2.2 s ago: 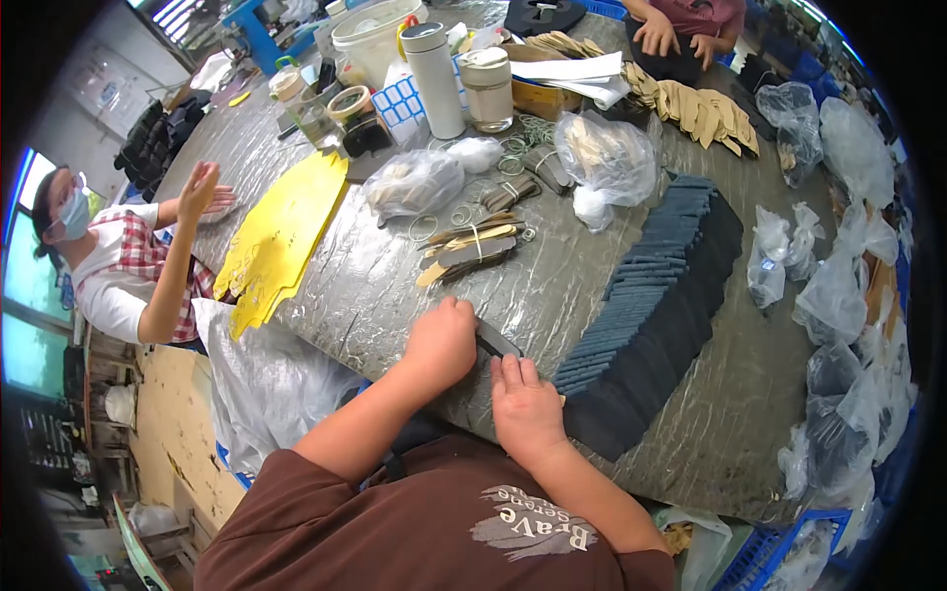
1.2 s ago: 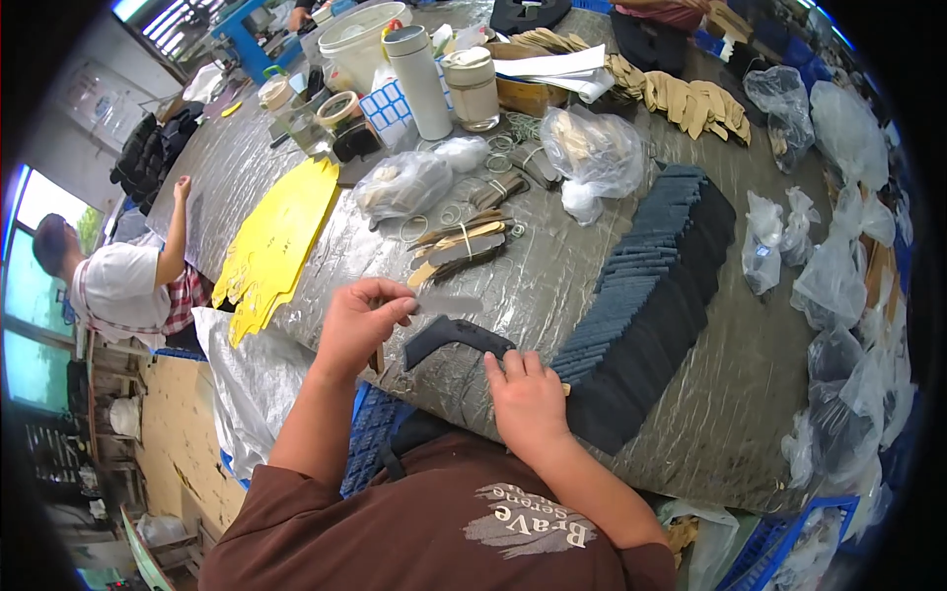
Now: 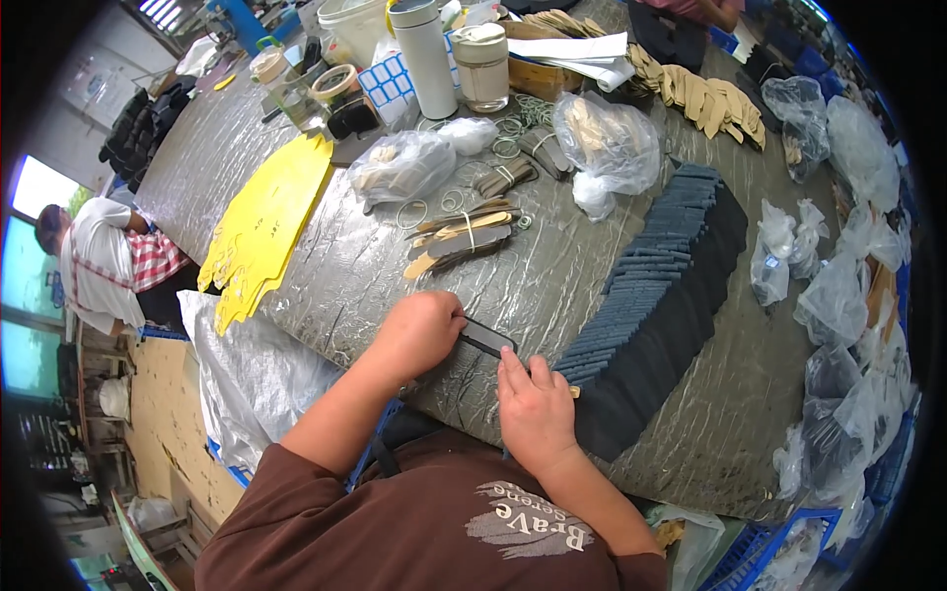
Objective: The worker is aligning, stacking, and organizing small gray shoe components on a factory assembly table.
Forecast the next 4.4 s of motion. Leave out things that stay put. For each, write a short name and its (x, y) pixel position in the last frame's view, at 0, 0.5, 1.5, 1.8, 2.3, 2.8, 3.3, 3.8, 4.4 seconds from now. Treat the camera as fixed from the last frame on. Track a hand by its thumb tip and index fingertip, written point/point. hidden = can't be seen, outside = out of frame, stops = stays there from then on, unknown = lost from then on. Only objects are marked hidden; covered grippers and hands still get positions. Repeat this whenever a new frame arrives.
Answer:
banded bundle of tan and gray strips: (463, 236) (463, 236) (463, 236) (463, 236) (478, 156) (762, 395) (749, 393) stops
dark angled fabric piece: (466, 338) (447, 328) (475, 301) (481, 299) (468, 308) (468, 308) (468, 308) (468, 308) (486, 288)
gray adhesive strip: (485, 337) (483, 332) (503, 297) (506, 287) stops
left hand: (459, 324)/(454, 317) (436, 297)/(427, 291) (476, 305)/(477, 285) (493, 266)/(494, 254) (446, 184)/(445, 155) (732, 388)/(751, 374) (516, 227)/(513, 212) (439, 199)/(436, 196) (474, 293)/(479, 273)
right hand: (504, 391)/(505, 368) (503, 391)/(506, 365) (512, 368)/(520, 330) (667, 441)/(682, 421) (671, 485)/(676, 479) (666, 491)/(679, 482) (687, 481)/(698, 473) (650, 446)/(661, 436) (606, 450)/(644, 416)

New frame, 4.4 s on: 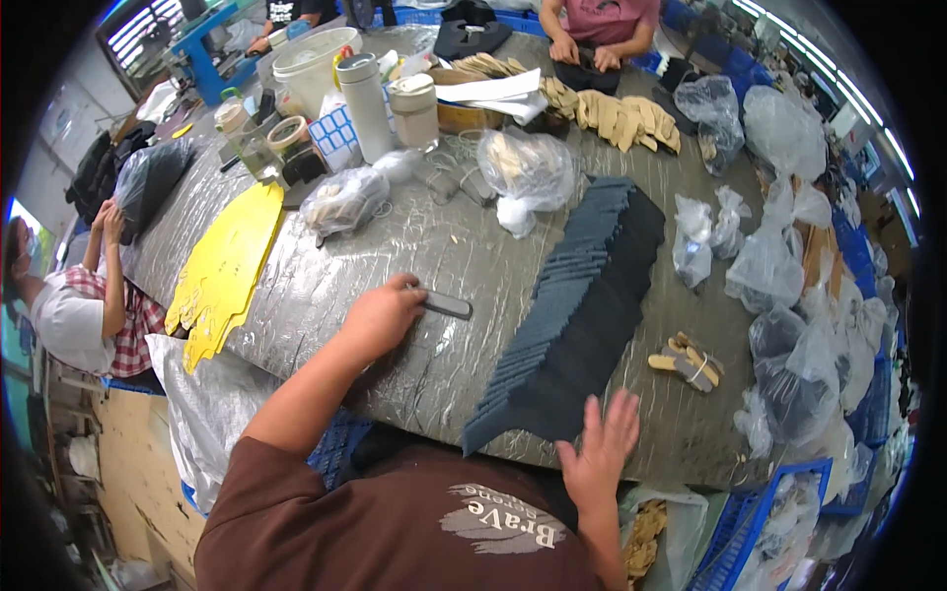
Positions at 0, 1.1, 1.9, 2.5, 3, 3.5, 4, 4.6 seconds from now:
dark angled fabric piece: (425, 301) (397, 279) stops
gray adhesive strip: (447, 304) (436, 272) stops
gray adhesive strip: hidden hidden hidden (514, 445) (510, 393) (533, 414) stops
left hand: (417, 316)/(420, 298) (517, 485)/(539, 393) (514, 484)/(543, 399) (515, 411)/(529, 403) (479, 384)/(477, 386) (507, 399)/(499, 396) stops
right hand: (562, 441)/(590, 403) (517, 440)/(517, 435) (512, 440)/(509, 438) (530, 436)/(529, 431) (628, 429)/(631, 429) (547, 450)/(549, 439) (543, 452)/(547, 440) (548, 446)/(550, 441)

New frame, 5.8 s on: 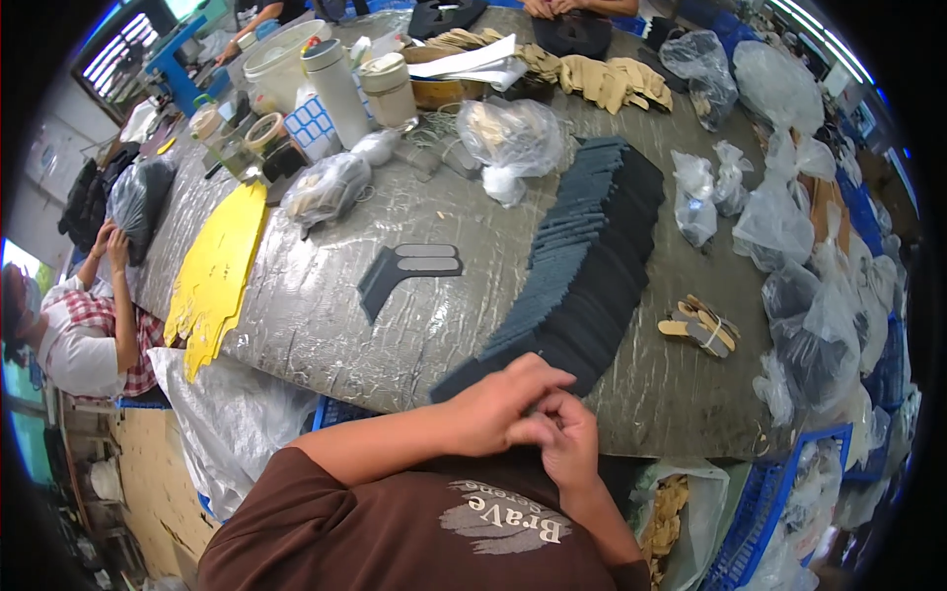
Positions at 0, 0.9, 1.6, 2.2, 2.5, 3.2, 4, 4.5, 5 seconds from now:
dark angled fabric piece: (471, 372) (471, 372) (471, 372) (471, 372) (494, 386) (388, 280) stops
gray adhesive strip: hidden (542, 419) (510, 386) (513, 384) (514, 383) (430, 269) stops
gray adhesive strip: hidden hidden hidden hidden hidden hidden hidden (556, 402) (418, 281)
left hand: (551, 438)/(567, 380) (514, 418)/(531, 413) (479, 372)/(475, 371) (482, 372)/(477, 368) (479, 366)/(476, 362) (545, 452)/(566, 365) (548, 425)/(566, 379) (522, 420)/(540, 416) (395, 297)/(397, 285)
right hand: (529, 413)/(528, 414) (563, 411)/(550, 407) (532, 425)/(531, 413) (533, 426)/(532, 416) (533, 425)/(534, 415) (521, 402)/(520, 399) (531, 409)/(533, 409) (608, 398)/(597, 397) (708, 463)/(709, 463)

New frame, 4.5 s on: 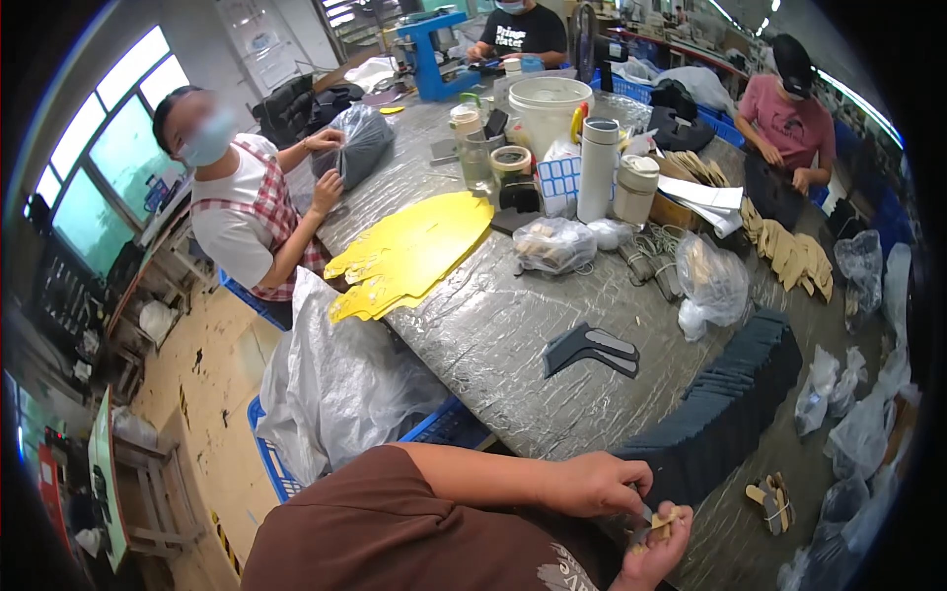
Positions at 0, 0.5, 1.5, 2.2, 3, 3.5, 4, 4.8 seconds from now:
gray adhesive strip: (645, 511) (595, 362) (582, 342) (573, 332) (577, 334) stops
small bunch of tan-backed strips: hidden (531, 408) (530, 388) stops
left hand: (616, 512)/(633, 515) (570, 365)/(575, 357) (566, 348)/(566, 346) (562, 341)/(563, 339) (561, 338)/(561, 336) (561, 344)/(563, 342) stops
right hand: (679, 528)/(672, 524) outside outside outside outside outside outside outside

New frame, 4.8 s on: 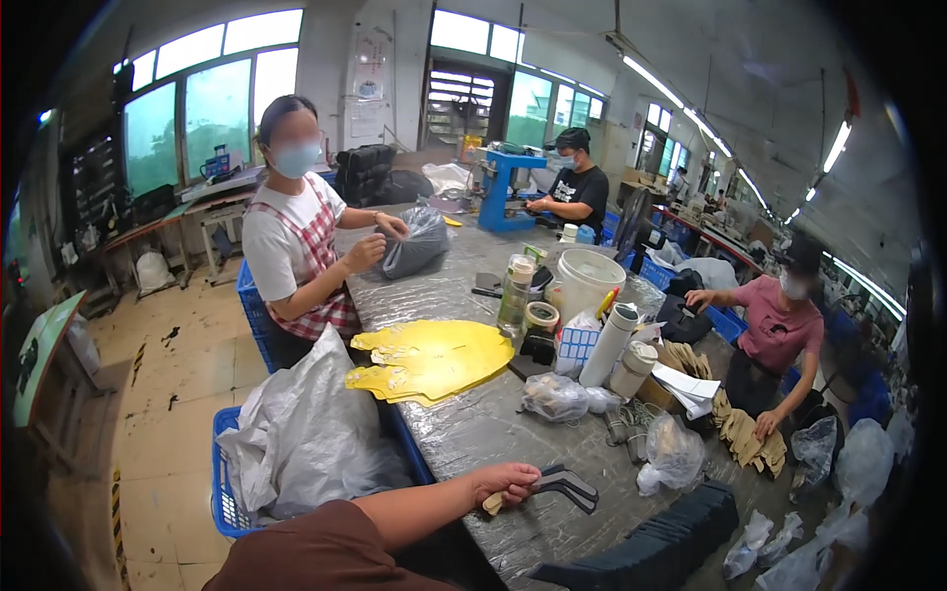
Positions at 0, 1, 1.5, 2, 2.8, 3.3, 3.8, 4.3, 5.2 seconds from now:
gray adhesive strip: (550, 477) (550, 478) (552, 477) (549, 487) (564, 587) outside outside stops
small bunch of tan-backed strips: (493, 502) (493, 502) (493, 502) (494, 508) (498, 566) (492, 574) hidden hidden hidden
left hand: (535, 479)/(536, 478) (533, 478)/(535, 478) (535, 478)/(536, 478) (532, 481)/(530, 484) (548, 564)/(546, 562) (540, 572)/(537, 572) (550, 590)/(546, 590) stops

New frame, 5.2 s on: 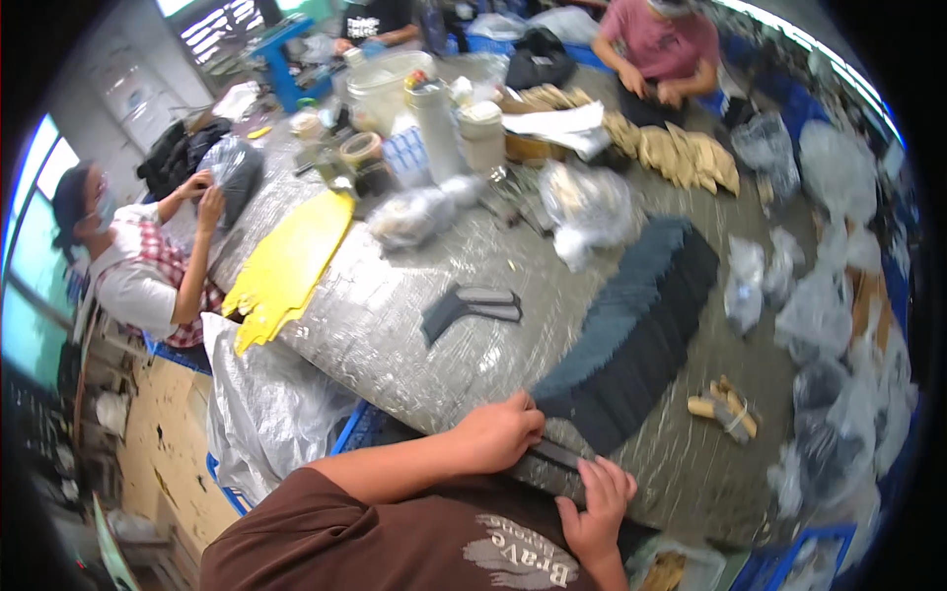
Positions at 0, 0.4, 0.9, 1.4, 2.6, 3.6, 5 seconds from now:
dark angled fabric piece: (536, 455) (474, 314) (457, 312) stops
gray adhesive strip: (555, 452) (488, 301) (494, 312) stops
gray adhesive strip: hidden hidden hidden hidden (520, 376) (535, 411) (547, 456)
small bunch of tan-backed strips: hidden hidden hidden hidden (451, 426) (461, 453) hidden
left hand: (528, 438)/(526, 432) (482, 312)/(475, 291) (574, 495)/(601, 412) (571, 510)/(604, 445) (486, 378)/(483, 375) (503, 408)/(499, 408) (527, 435)/(521, 437)
right hand: (555, 500)/(580, 464) (560, 441)/(593, 398) (565, 447)/(563, 431) (576, 451)/(566, 440) (541, 479)/(550, 455) (566, 489)/(566, 478) (560, 495)/(564, 483)

